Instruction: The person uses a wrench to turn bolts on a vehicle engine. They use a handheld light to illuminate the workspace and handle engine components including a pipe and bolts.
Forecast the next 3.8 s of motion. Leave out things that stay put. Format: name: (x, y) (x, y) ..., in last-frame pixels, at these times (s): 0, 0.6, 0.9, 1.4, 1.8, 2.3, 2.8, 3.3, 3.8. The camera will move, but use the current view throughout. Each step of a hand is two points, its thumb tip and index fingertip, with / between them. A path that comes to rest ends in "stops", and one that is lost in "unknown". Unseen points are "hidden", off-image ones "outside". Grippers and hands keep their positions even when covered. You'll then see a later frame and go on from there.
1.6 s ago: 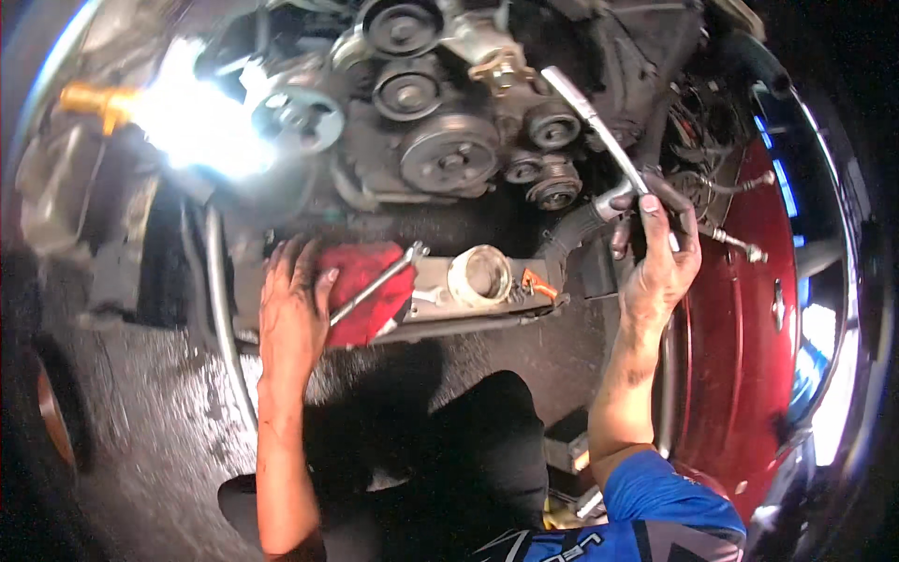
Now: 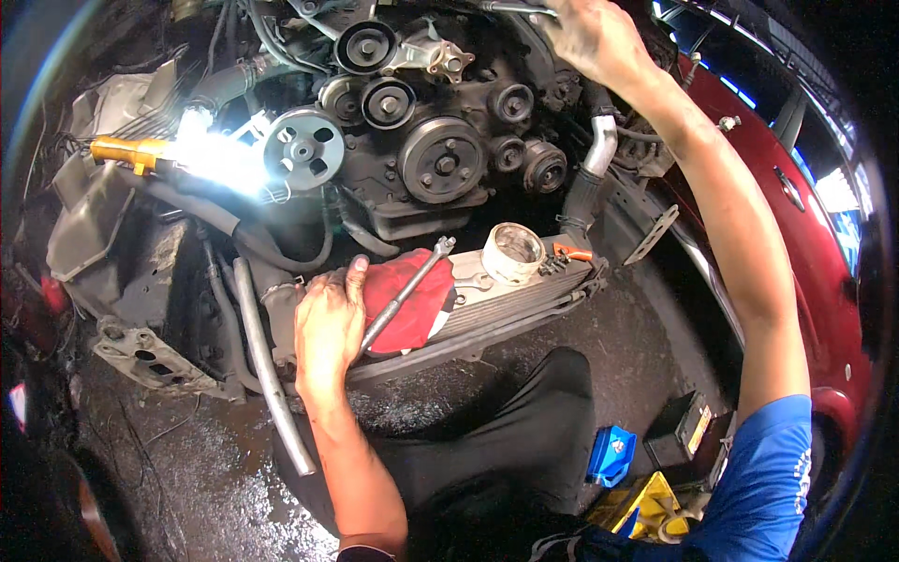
left hand: (360, 265)/(346, 287) (370, 265)/(350, 283) (354, 262)/(341, 275) (462, 366)/(456, 342) (453, 449)/(448, 432) (446, 463)/(439, 448) (433, 463)/(427, 449) (436, 471)/(430, 457) (430, 475)/(423, 459)
right hand: (542, 18)/(555, 17) (561, 24)/(566, 25) (542, 10)/outside (543, 23)/(542, 1) (545, 23)/(542, 10) (546, 21)/(551, 3) (553, 32)/(559, 23) (549, 22)/(564, 22) (535, 41)/(558, 35)

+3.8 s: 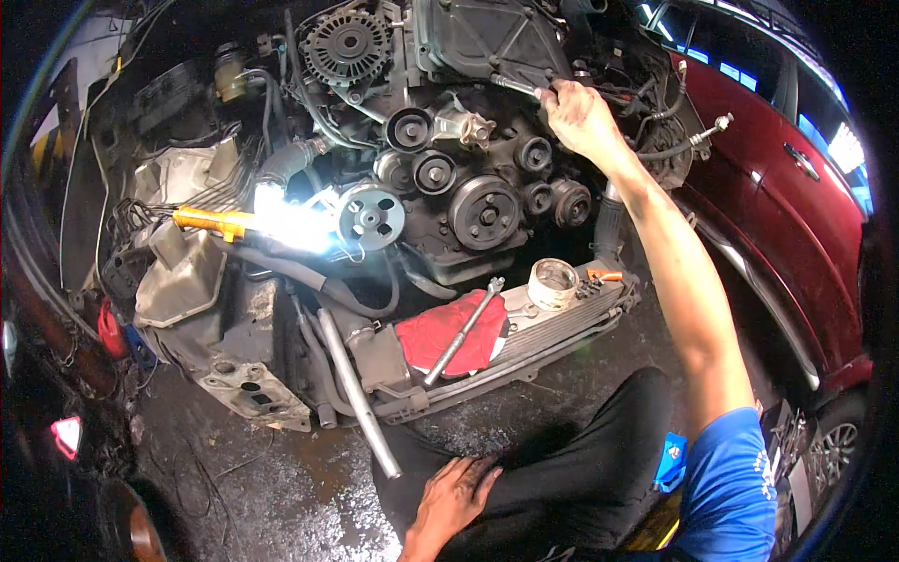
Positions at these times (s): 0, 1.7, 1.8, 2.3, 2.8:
right hand: (540, 103)/(557, 94) (549, 86)/(549, 73) (546, 90)/(546, 75) (548, 102)/(547, 82) (548, 104)/(555, 90)

